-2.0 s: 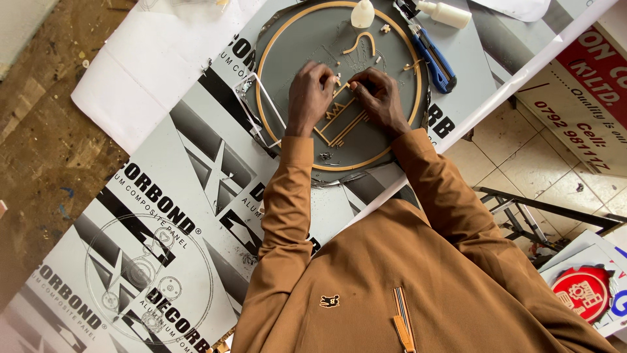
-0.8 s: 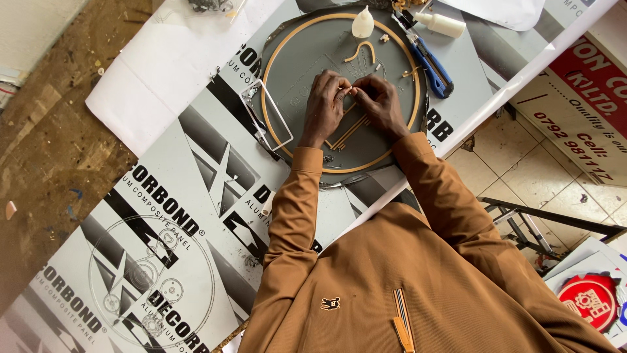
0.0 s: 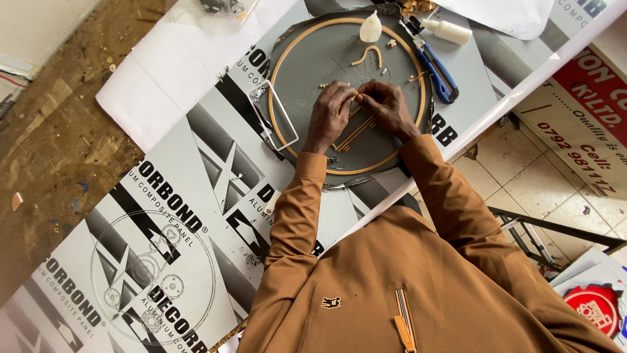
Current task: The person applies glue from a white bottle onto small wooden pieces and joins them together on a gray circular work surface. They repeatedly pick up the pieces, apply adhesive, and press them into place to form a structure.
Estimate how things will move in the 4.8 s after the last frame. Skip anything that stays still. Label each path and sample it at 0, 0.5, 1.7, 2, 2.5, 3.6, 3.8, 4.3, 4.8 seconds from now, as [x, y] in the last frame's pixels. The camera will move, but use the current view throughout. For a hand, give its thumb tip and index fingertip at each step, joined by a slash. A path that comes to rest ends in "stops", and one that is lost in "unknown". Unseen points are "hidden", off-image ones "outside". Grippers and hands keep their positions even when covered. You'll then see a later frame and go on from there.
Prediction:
tiny wooden piece: [358, 96] [355, 109] [353, 119] [355, 117] [356, 116] [357, 120] [358, 119] [354, 115] [351, 113]
left hand: [354, 94]/[358, 96] [353, 108]/[355, 108] [351, 120]/[351, 122] [351, 119]/[352, 120] [353, 118]/[355, 118] [354, 119]/[356, 124] [354, 119]/[357, 123] [350, 116]/[351, 116] [349, 114]/[350, 113]
right hand: [356, 94]/[356, 92] [357, 107]/[353, 105] [356, 119]/[350, 120] [357, 119]/[352, 118] [358, 119]/[352, 118] [360, 122]/[355, 124] [361, 119]/[353, 119] [356, 116]/[354, 117] [367, 110]/[366, 109]

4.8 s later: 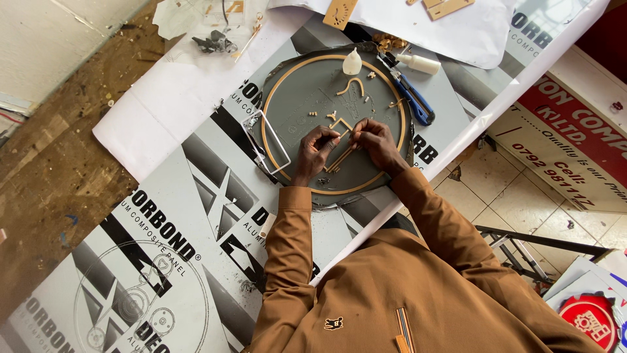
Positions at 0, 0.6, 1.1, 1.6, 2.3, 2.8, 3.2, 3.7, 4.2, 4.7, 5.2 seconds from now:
white glue bottle with pointed nozzle: [353, 63] [353, 63] [353, 63] [344, 79] [339, 100] stops
tiny wooden piece: [339, 135] [337, 134] [317, 126] stops
left hand: [338, 136]/[339, 136] [335, 135]/[337, 135] [315, 126]/[316, 123] stops
right hand: [354, 133]/[353, 132] [370, 115]/[361, 127] [356, 75]/[364, 56] [339, 87]/[343, 63] [331, 101]/[342, 99] stops

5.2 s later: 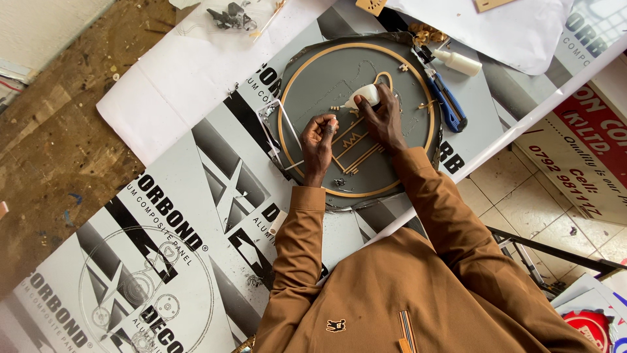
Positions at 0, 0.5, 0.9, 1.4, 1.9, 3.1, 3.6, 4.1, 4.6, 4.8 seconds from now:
white glue bottle with pointed nozzle: [364, 95] [364, 95] [365, 95] [372, 90] [387, 70] [392, 62] stops
tiny wooden piece: [335, 121] [335, 121] [333, 120] [332, 120] [329, 123] [343, 126] [350, 129] [357, 135] [343, 105] [342, 105]
left hand: [334, 120]/[334, 117] [334, 119]/[334, 117] [331, 119]/[331, 116] [329, 120]/[330, 117] [328, 123]/[328, 120] [342, 125]/[341, 124] [351, 131]/[349, 128] [357, 136]/[355, 133] [331, 119]/[334, 117] [330, 119]/[332, 116]
right hand: [357, 95]/[368, 96] [356, 94]/[367, 95] [357, 95]/[367, 94] [368, 89]/[374, 87] [376, 79]/[384, 63] [346, 128]/[344, 126] [353, 130]/[351, 132] [360, 136]/[358, 138] [343, 105]/[344, 104] [343, 105]/[343, 105]

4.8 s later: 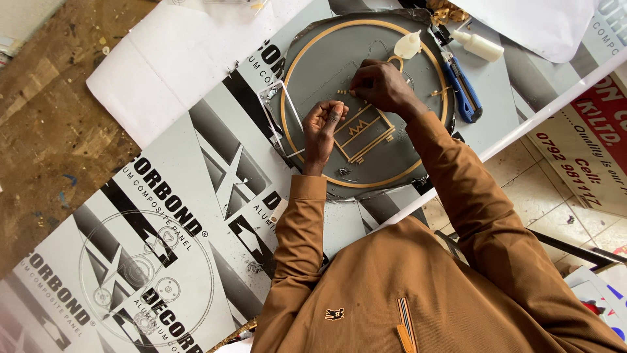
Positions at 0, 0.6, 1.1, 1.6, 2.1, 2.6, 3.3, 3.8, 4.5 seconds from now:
right hand: [352, 92]/[352, 92] [351, 92]/[352, 90] [351, 92]/[352, 91] [352, 92]/[351, 91] [356, 91]/[352, 92] [354, 92]/[356, 92] [353, 92]/[354, 91] [355, 93]/[351, 90] [387, 97]/[374, 90]

